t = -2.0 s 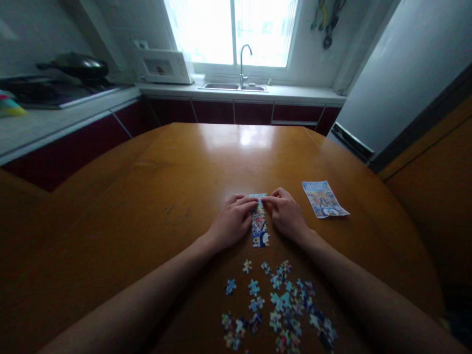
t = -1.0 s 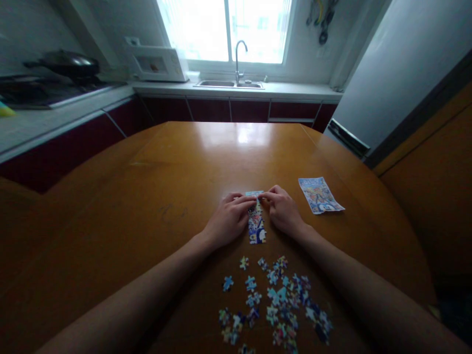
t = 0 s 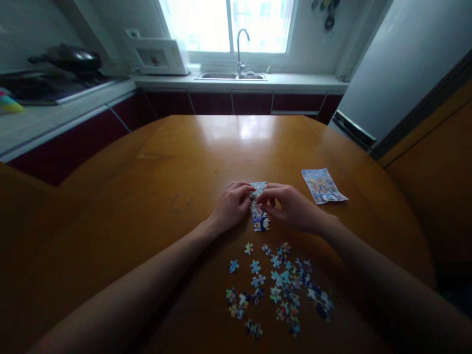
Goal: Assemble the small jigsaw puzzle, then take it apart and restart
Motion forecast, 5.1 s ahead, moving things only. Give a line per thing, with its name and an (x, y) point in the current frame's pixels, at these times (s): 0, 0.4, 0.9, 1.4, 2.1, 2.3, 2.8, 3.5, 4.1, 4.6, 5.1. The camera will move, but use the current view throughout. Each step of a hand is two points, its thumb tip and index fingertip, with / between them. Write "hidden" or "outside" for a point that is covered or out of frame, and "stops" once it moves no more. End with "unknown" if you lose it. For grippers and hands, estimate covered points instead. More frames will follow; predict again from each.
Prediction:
light blue puzzle piece: (255, 266) (255, 266) (255, 266) (255, 266) (255, 266) (255, 266) (255, 266) (255, 266) hidden hidden (268, 199)
left hand: (249, 196)/(256, 192) (248, 196)/(256, 192) (248, 196)/(256, 193) (248, 196)/(256, 194) (245, 194)/(253, 194) (243, 193)/(252, 195) (243, 194)/(252, 195) (245, 194)/(252, 195) (246, 194)/(253, 195) (245, 195)/(252, 195) (266, 206)/(263, 200)
right hand: (263, 203)/(259, 206) (275, 193)/(270, 196) (276, 195)/(273, 199) (276, 198)/(274, 203) (278, 246)/(280, 251) (275, 253)/(276, 258) (266, 209)/(267, 216) (256, 266)/(257, 268) (260, 265)/(254, 268) (259, 236)/(253, 238) (269, 197)/(270, 197)

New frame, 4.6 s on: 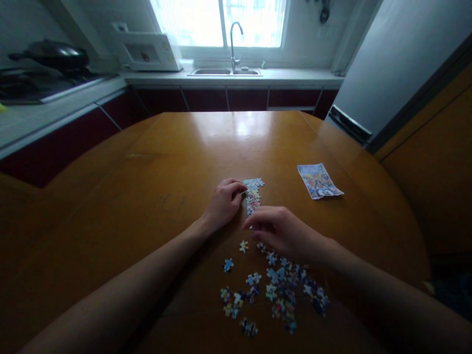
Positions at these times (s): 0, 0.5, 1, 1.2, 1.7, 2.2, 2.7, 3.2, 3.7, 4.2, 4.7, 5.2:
light blue puzzle piece: hidden (264, 196) (267, 189) (265, 185) (260, 188) stops
left hand: (240, 192)/(248, 193) (261, 203)/(258, 197) (253, 195)/(257, 192) (253, 198)/(260, 192) (251, 201)/(258, 195) (252, 200)/(259, 195) (250, 200)/(258, 195) (250, 199)/(259, 194) (244, 194)/(255, 187) (242, 193)/(252, 190) (243, 194)/(251, 190) (249, 198)/(257, 192)
right hand: (254, 234)/(248, 236) (264, 194)/(266, 194) (267, 188)/(270, 189) (267, 184)/(268, 183) (262, 189)/(261, 188) (260, 191)/(266, 187) (271, 188)/(264, 187) (268, 191)/(258, 189) (273, 186)/(263, 186) (272, 190)/(263, 194) (271, 190)/(262, 192) (269, 191)/(259, 192)

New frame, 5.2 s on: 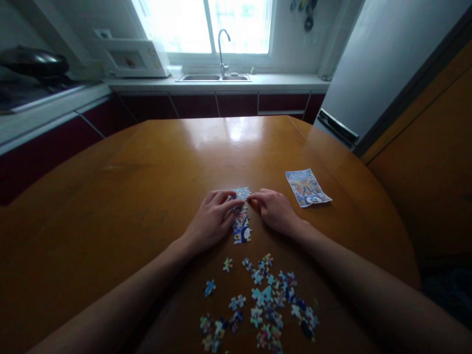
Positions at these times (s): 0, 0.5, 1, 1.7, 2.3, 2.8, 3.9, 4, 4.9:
right hand: (256, 202)/(246, 202) (258, 202)/(246, 201) (260, 202)/(250, 207) (261, 205)/(251, 211) (262, 205)/(252, 211) (261, 205)/(252, 211) (266, 219)/(259, 222) (275, 253)/(271, 259) (320, 338)/(305, 340)

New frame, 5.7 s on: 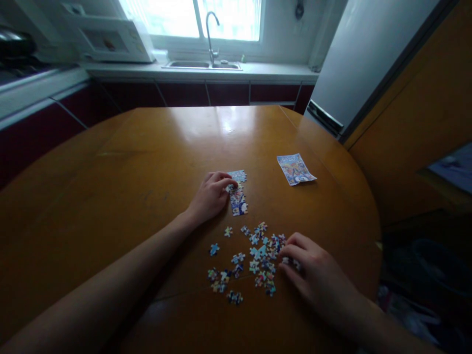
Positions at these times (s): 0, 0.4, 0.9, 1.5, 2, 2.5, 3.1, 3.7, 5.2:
pink and orange puzzle piece: (259, 280) (259, 280) (259, 280) (257, 283) (254, 278) (245, 181) stops
dark navy puzzle piece: (297, 250) (299, 240) stops
right hand: (286, 262)/(279, 265) (278, 273)/(273, 271) (265, 286)/(261, 283) (264, 281)/(257, 281) (262, 275)/(254, 278) (246, 178)/(248, 179) (243, 180)/(242, 180) (244, 180)/(246, 183) (255, 181)/(250, 184)

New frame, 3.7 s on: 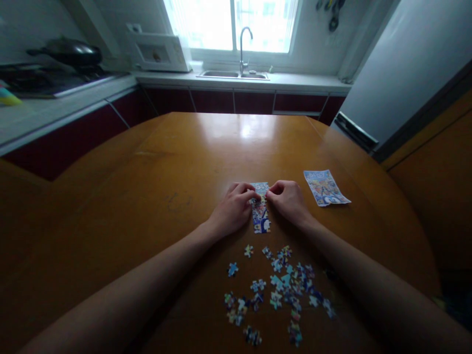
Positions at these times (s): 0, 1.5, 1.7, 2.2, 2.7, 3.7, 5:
right hand: (268, 193)/(269, 196) (279, 196)/(274, 197) (279, 195)/(273, 198) (279, 197)/(272, 199) (278, 196)/(270, 198) (276, 198)/(268, 200) (279, 196)/(271, 193)

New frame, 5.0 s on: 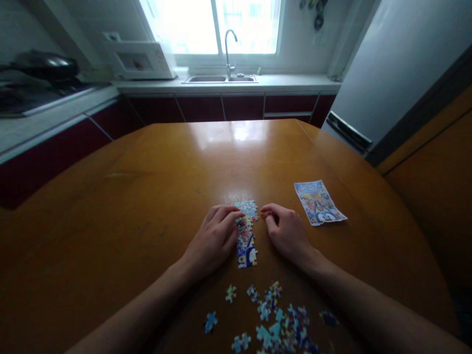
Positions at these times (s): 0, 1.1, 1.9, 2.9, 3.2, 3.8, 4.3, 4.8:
multicolored puzzle piece: (275, 288) (275, 288) (275, 288) (266, 242) (264, 229) (255, 222) stops
left hand: (236, 226)/(245, 218) (240, 229)/(250, 217) (244, 230)/(255, 221) (245, 230)/(255, 221) (245, 230)/(255, 221) (245, 231)/(250, 225) (246, 231)/(250, 225) (242, 228)/(249, 222)
right hand: (269, 217)/(260, 213) (266, 216)/(256, 217) (270, 231)/(263, 233) (285, 284)/(278, 291) (268, 230)/(264, 237) (257, 220)/(254, 221) (256, 219)/(257, 224) (268, 215)/(261, 215)

